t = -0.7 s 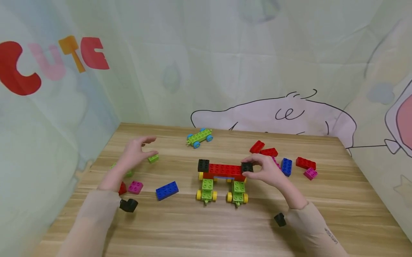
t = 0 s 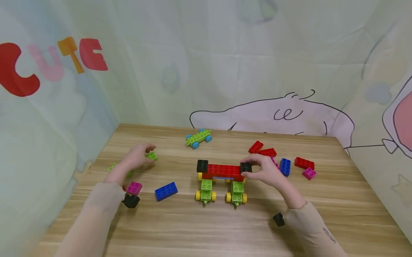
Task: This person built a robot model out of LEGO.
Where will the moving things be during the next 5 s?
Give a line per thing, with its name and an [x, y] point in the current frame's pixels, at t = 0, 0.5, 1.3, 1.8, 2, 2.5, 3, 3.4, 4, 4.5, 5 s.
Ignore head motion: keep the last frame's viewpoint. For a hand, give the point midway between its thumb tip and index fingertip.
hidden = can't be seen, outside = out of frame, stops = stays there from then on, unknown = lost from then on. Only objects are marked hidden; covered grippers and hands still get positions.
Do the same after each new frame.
lime green 2x2 brick: [152, 157] [152, 157] [156, 153] [172, 147] [181, 146] [200, 149] [212, 157] [215, 159] [217, 159] [219, 160] [219, 162]
left hand: [149, 153] [148, 156] [153, 150] [168, 145] [176, 144] [194, 146] [206, 153] [209, 156] [210, 157] [210, 161] [210, 162]
right hand: [233, 167] [233, 167] [233, 167] [233, 167] [232, 164] [219, 156] [211, 156] [210, 158] [213, 159] [214, 160] [213, 163]

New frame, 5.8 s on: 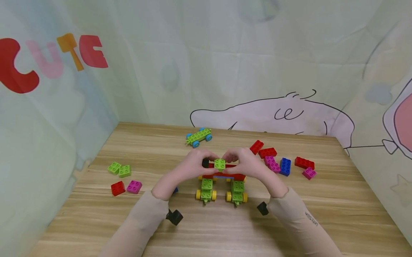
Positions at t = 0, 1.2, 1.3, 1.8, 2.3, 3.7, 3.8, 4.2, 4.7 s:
left hand: [211, 164] [211, 165] [211, 165] [211, 165] [211, 166] [177, 153] [169, 152] [137, 150] [115, 154]

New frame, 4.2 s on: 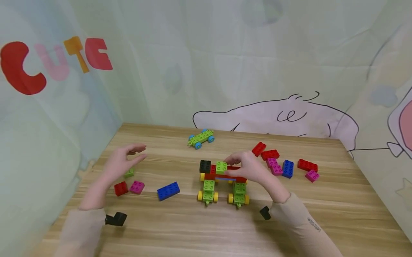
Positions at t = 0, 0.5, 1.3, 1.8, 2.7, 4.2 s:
lime green 2x2 brick: [118, 168] [118, 168] [118, 168] [118, 168] [118, 168] [157, 144]
left hand: [140, 150] [119, 155] [112, 165] [114, 167] [116, 167] [152, 146]

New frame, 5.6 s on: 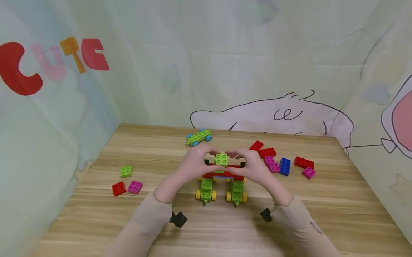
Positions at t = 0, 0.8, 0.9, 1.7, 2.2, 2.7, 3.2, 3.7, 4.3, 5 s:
lime green 2x2 brick: [221, 160] [230, 159] [231, 159] [232, 161] [231, 163] [230, 165] stops
right hand: [218, 160] [224, 160] [225, 160] [226, 161] [225, 163] [224, 165] stops

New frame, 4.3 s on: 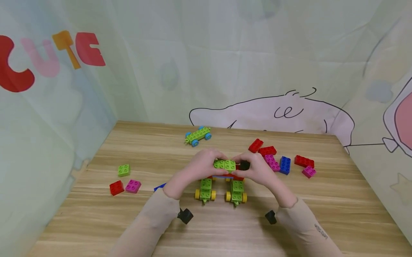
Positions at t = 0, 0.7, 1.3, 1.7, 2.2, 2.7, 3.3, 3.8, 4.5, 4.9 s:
right hand: [223, 166] [223, 166] [223, 166] [223, 167] [223, 167] [223, 167] [231, 163] [265, 154] [281, 159] [278, 161]

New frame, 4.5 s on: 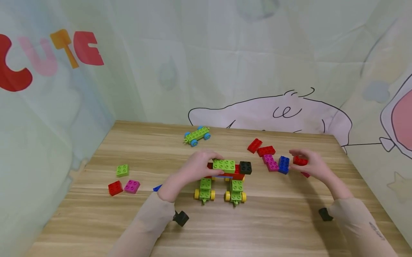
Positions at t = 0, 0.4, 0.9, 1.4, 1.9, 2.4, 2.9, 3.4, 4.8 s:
blue 2x4 brick: [283, 165] [283, 165] [284, 164] [284, 165] [285, 165] [285, 155] [270, 147] [248, 148] [229, 155]
left hand: [216, 165] [216, 165] [216, 165] [216, 166] [216, 166] [216, 165] [216, 165] [219, 160] [214, 156]
right hand: [280, 158] [277, 161] [274, 163] [274, 164] [276, 164] [278, 156] [264, 148] [241, 149] [226, 154]

